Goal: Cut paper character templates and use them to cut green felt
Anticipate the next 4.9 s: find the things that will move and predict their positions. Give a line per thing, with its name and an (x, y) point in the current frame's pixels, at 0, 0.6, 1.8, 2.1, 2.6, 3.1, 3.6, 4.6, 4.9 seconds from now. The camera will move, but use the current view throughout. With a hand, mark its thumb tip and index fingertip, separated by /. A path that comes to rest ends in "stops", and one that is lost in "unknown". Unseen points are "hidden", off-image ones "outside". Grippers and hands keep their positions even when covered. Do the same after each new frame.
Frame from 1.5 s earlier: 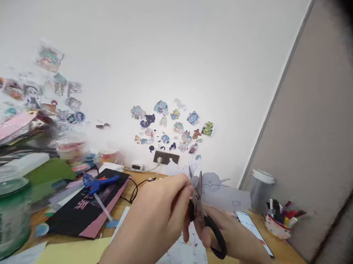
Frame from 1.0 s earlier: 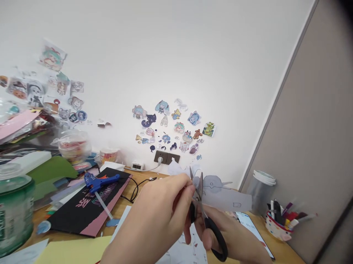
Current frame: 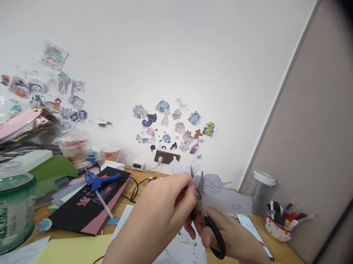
white paper piece with a small drawn square: (225, 199) (224, 199) (221, 199) (221, 201) (221, 200) (221, 200) (215, 185) (220, 175) (221, 166)
small paper character cutout: hidden hidden hidden hidden hidden hidden (191, 176) (200, 176) (201, 173)
left hand: (190, 188)/(183, 206) (190, 186)/(182, 206) (186, 184)/(179, 204) (187, 184)/(178, 203) (186, 186)/(177, 204) (188, 186)/(178, 205) (189, 183)/(179, 200) (192, 184)/(182, 202) (198, 187)/(190, 207)
right hand: (201, 234)/(193, 227) (191, 232)/(201, 230) (193, 238)/(193, 233) (189, 237)/(194, 232) (193, 234)/(194, 231) (189, 231)/(197, 233) (193, 233)/(192, 232) (215, 240)/(196, 234) (217, 237)/(198, 229)

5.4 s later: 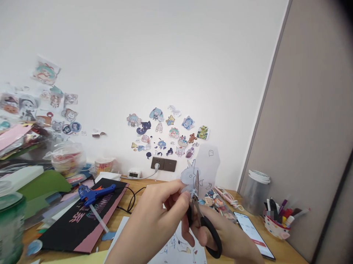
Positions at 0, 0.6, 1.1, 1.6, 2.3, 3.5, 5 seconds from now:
white paper piece with a small drawn square: (207, 166) (206, 169) (205, 169) (203, 167) (202, 164) (204, 168) (193, 159)
small paper character cutout: (189, 178) (187, 181) (187, 181) (186, 180) (186, 179) (188, 191) (202, 193)
left hand: (188, 191)/(182, 214) (186, 182)/(174, 205) (186, 183)/(173, 205) (187, 183)/(178, 206) (186, 184)/(179, 207) (185, 184)/(177, 208) (194, 190)/(191, 224)
right hand: (201, 238)/(189, 231) (195, 245)/(189, 236) (199, 246)/(187, 237) (197, 240)/(187, 233) (187, 229)/(192, 237) (179, 235)/(192, 235) (195, 228)/(189, 236)

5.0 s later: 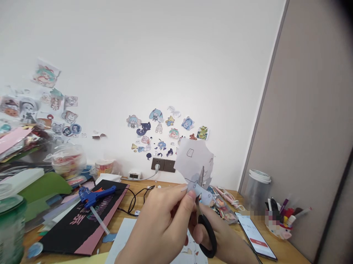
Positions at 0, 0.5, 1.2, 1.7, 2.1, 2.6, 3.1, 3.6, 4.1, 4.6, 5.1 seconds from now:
black-handled scissors: (199, 207) (198, 206) (195, 208) (197, 208) (197, 209) (199, 210) (199, 211) (199, 211) (198, 216) (199, 217) (195, 217)
white paper piece with a small drawn square: (193, 160) (191, 161) (215, 169) (220, 181) (220, 181) (223, 185) (223, 184) (224, 186) (223, 199) (224, 207) (219, 203)
small paper character cutout: (202, 194) (203, 193) (190, 191) (192, 197) (192, 199) (193, 202) (194, 202) (194, 203) (190, 207) stops
left hand: (194, 190)/(191, 224) (194, 193)/(191, 233) (183, 180)/(178, 206) (184, 187)/(179, 207) (184, 188)/(180, 207) (184, 190)/(181, 210) (185, 190)/(186, 212) (184, 191)/(185, 210) (185, 194)/(177, 215) (186, 196)/(178, 218) (185, 197)/(178, 219)
right hand: (196, 228)/(189, 236) (196, 233)/(191, 240) (192, 230)/(190, 233) (193, 235)/(193, 230) (193, 240)/(189, 230) (202, 246)/(179, 216) (201, 242)/(184, 225) (200, 247)/(185, 224) (192, 249)/(191, 237) (191, 254)/(195, 242) (199, 259)/(191, 240)

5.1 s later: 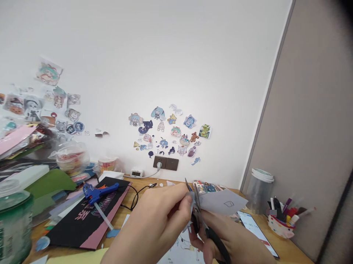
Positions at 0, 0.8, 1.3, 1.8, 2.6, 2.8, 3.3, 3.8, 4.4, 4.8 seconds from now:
black-handled scissors: (199, 216) (203, 212) (202, 210) (202, 210) (203, 213) (202, 213) (201, 212) (200, 211) stops
white paper piece with a small drawn square: (223, 202) (221, 174) (216, 169) (216, 171) (217, 179) (216, 178) (216, 176) (214, 175) (209, 171) (209, 171)
small paper character cutout: (192, 205) (201, 207) (203, 204) (202, 207) (202, 216) (202, 216) (201, 215) stops
left hand: (189, 195)/(182, 217) (194, 197)/(193, 223) (195, 194)/(193, 222) (193, 193)/(186, 222) (191, 193)/(185, 214) (190, 189)/(185, 210) (189, 191)/(182, 211) (190, 190)/(183, 213) (188, 186)/(183, 209) (189, 188)/(182, 211)
right hand: (203, 258)/(194, 238) (190, 240)/(201, 234) (194, 230)/(208, 239) (190, 228)/(200, 234) (187, 251)/(195, 233) (201, 241)/(195, 236) (189, 235)/(193, 230) (188, 232)/(201, 237) (188, 232)/(197, 241) (194, 231)/(192, 241)

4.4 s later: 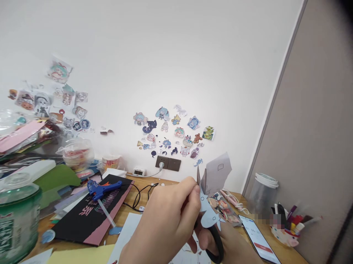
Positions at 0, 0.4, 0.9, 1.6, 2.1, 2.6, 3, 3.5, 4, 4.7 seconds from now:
white paper piece with a small drawn square: (217, 173) (217, 173) (223, 179) (221, 176) (222, 174) (228, 194) stops
small paper character cutout: (207, 213) (207, 215) (209, 218) (208, 218) (208, 214) (202, 220) (197, 224) (197, 223) (195, 201) (186, 185)
left hand: (196, 188)/(190, 210) (196, 189)/(190, 212) (197, 192)/(191, 212) (196, 193)/(188, 212) (203, 186)/(194, 207) (197, 190)/(187, 212) (200, 193)/(186, 214) (200, 194)/(184, 213) (199, 202)/(195, 211) (190, 183)/(187, 197)
right hand: (196, 233)/(203, 243) (202, 233)/(198, 243) (196, 236)/(201, 238) (194, 229)/(192, 233) (198, 223)/(199, 234) (191, 235)/(185, 207) (207, 243)/(198, 230) (207, 241)/(199, 234) (199, 234)/(203, 238) (196, 237)/(201, 235)

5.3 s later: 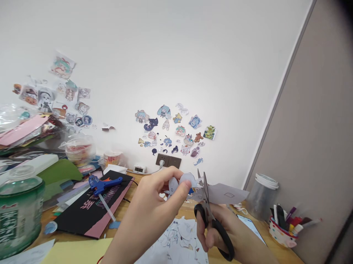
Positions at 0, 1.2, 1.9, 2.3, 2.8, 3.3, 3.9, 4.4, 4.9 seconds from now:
black-handled scissors: (208, 207) (226, 183) (196, 187) (190, 207) (192, 204) (191, 204) (191, 204) (193, 202) (198, 182)
white paper piece with a small drawn square: (226, 194) hidden (168, 207) (166, 204) (167, 201) (167, 201) (167, 201) (168, 197) (183, 183)
small paper character cutout: (186, 181) (195, 187) hidden hidden hidden hidden hidden hidden hidden
left hand: (188, 180)/(183, 195) (193, 183)/(193, 199) (171, 189)/(169, 185) (164, 201)/(161, 197) (165, 202)/(161, 198) (163, 199)/(158, 192) (161, 198)/(156, 192) (162, 191)/(158, 188) (177, 180)/(175, 179)
right hand: (197, 238)/(202, 237) (202, 187)/(208, 189) (189, 189)/(191, 192) (185, 214)/(188, 217) (186, 211)/(189, 215) (186, 210)/(189, 215) (185, 209)/(189, 214) (186, 205)/(189, 211) (189, 185)/(193, 182)

